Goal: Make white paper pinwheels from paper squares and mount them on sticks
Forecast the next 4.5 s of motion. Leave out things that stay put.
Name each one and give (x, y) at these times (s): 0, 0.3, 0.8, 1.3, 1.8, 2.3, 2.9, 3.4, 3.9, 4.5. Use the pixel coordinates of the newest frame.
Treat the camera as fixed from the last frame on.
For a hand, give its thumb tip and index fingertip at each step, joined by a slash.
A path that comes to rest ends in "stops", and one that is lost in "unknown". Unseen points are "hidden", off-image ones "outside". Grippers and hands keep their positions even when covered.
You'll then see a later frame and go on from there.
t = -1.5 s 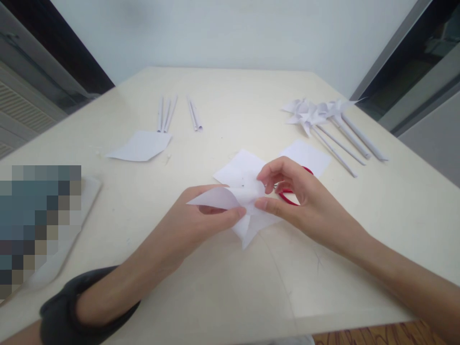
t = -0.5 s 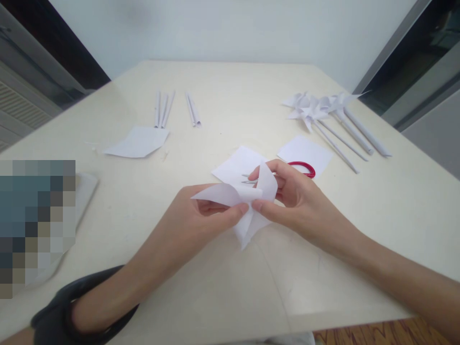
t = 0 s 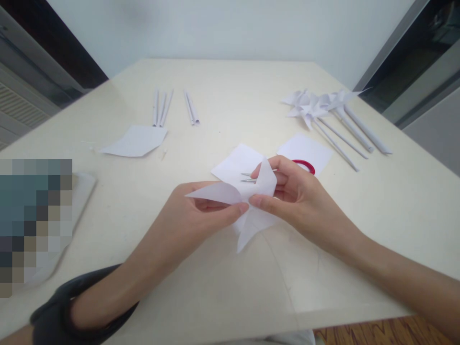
white paper pinwheel head: (246, 201) (245, 202) (245, 200) (243, 193) (227, 183) (223, 181) (224, 180) (224, 179) (227, 179) (240, 202)
left hand: (237, 207)/(246, 197) (236, 205)/(243, 194) (233, 204)/(244, 186) (237, 201)/(244, 186) (227, 185)/(234, 188) (221, 176)/(234, 171) (219, 176)/(232, 177) (218, 178)/(234, 177) (224, 179)/(223, 191) (246, 205)/(255, 206)
right hand: (252, 199)/(255, 183) (253, 197)/(256, 181) (253, 195)/(256, 180) (250, 200)/(256, 167) (227, 249)/(238, 219) (241, 217)/(245, 209) (243, 214)/(250, 214) (246, 210)/(251, 212) (254, 205)/(257, 215) (257, 207)/(254, 201)

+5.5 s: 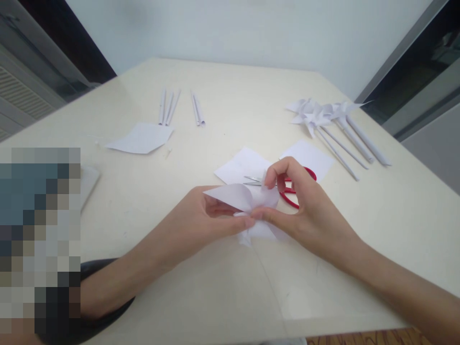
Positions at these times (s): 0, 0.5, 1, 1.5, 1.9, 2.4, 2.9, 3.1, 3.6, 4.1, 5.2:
white paper pinwheel head: (250, 207) (249, 211) (250, 213) (250, 212) (249, 209) (232, 215) (215, 206) (227, 231) (231, 246) (231, 250) (227, 249)
left hand: (262, 217)/(267, 204) (257, 211)/(262, 200) (255, 218)/(263, 206) (254, 215)/(263, 206) (246, 213)/(261, 203) (229, 218)/(234, 218) (214, 209)/(210, 211) (224, 228)/(232, 230) (232, 238)/(244, 244) (233, 242)/(250, 244) (232, 245)/(235, 253)
right hand: (260, 208)/(270, 190) (258, 206)/(259, 197) (254, 209)/(256, 210) (255, 209)/(256, 211) (269, 179)/(265, 174) (182, 132)/(179, 128) (195, 142)/(193, 149) (244, 182)/(232, 191) (256, 226)/(239, 231) (259, 239)/(234, 249) (237, 263)/(241, 280)

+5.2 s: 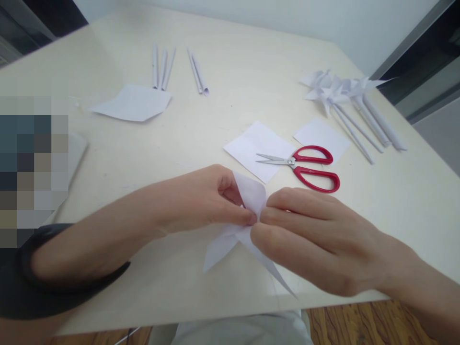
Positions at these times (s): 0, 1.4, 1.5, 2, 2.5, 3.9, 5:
white paper pinwheel head: (248, 225) (290, 170) (293, 166) (295, 159) (314, 150) (376, 120) (365, 133)
thick rolled paper stick: (200, 74) (200, 74) (200, 74) hidden hidden (247, 169) (256, 170)
thin rolled paper stick: (195, 73) (195, 73) (195, 73) hidden hidden (212, 96) (212, 96)
left hand: (251, 222)/(254, 230) (237, 153)/(248, 148) (225, 139)/(233, 139) (213, 64)/(204, 51) unknown
right hand: (270, 239)/(266, 257) (301, 160)/(298, 168) (304, 158)/(300, 166) (306, 151)/(304, 160) (328, 138)/(320, 149) (403, 113)/(416, 118) (399, 122)/(414, 137)

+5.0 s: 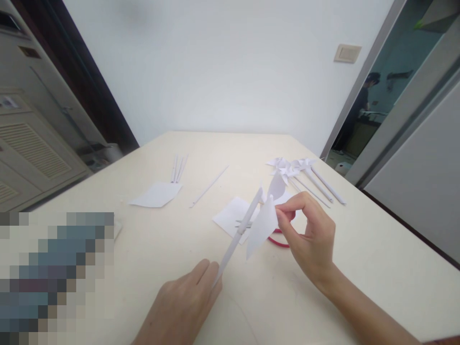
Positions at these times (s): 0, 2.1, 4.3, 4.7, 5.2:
white paper pinwheel head: (266, 217) (256, 249) (294, 168) stops
thick rolled paper stick: (240, 233) hidden (321, 183) (315, 196) (315, 196)
creased white paper square: (157, 196) (157, 196) hidden (241, 212) (236, 200)
right hand: (279, 210)/(281, 218) (260, 230)/(258, 234) (330, 187)/(326, 186) (247, 198)/(252, 208) (255, 201)/(259, 210)

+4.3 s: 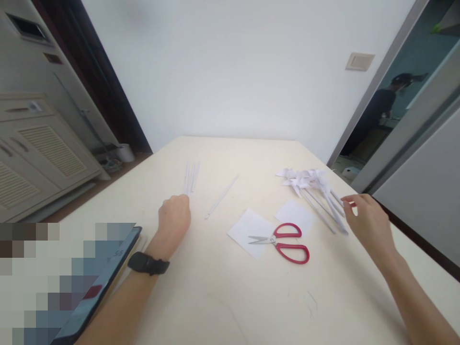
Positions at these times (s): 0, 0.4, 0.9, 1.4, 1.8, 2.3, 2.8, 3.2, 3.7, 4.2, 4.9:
thick rolled paper stick: (333, 198) (328, 212) stops
creased white paper square: hidden (255, 223) (250, 211) (230, 200) (258, 221) (253, 233) (257, 232) (260, 234) (261, 231) (262, 231) (266, 235)
red-handled scissors: (282, 242) (282, 242) (282, 242) (287, 236) (294, 227) stops
flat white paper sheet: (252, 233) (252, 233) (252, 233) (234, 240) (231, 233) stops
left hand: (202, 199)/(199, 191) (245, 234)/(249, 245) (246, 218)/(245, 209) (228, 207)/(228, 205) (251, 226)/(252, 238) (256, 231)/(266, 235) (259, 236)/(262, 227) (262, 239)/(263, 251) (263, 242)/(268, 251) (266, 247)/(269, 256) (260, 250)/(259, 263)
right hand: (344, 204)/(338, 201) (265, 216)/(268, 225) (272, 218)/(274, 227) (248, 263)/(239, 240) (272, 218)/(265, 220) (271, 238)/(251, 230) (272, 245)/(254, 222) (261, 243)/(277, 245) (262, 243)/(278, 242) (261, 242)/(278, 241) (266, 232)/(278, 239)

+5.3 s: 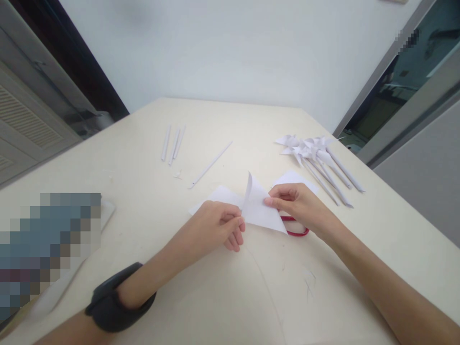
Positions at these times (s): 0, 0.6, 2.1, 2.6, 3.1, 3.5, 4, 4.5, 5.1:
creased white paper square: (259, 207) (256, 199) (277, 231) (262, 218) (252, 205) (242, 203) (238, 186) (253, 173) (198, 174)
red-handled scissors: (289, 223) (289, 223) (289, 223) (289, 223) (289, 223) (289, 223) (289, 223) (289, 223) (274, 215)
left hand: (247, 223)/(245, 237) (245, 214)/(243, 229) (251, 237)/(247, 256) (244, 230)/(241, 248) (238, 194)/(239, 202) (230, 188)/(234, 187) (250, 202)/(244, 227) (211, 175)/(205, 194) (229, 194)/(217, 218)
right hand: (264, 201)/(271, 210) (267, 193)/(280, 209) (270, 189)/(282, 207) (267, 196)/(272, 209) (262, 198)/(262, 201) (264, 206)/(268, 208) (264, 196)/(272, 204) (269, 192)/(279, 201) (281, 215)/(281, 214)

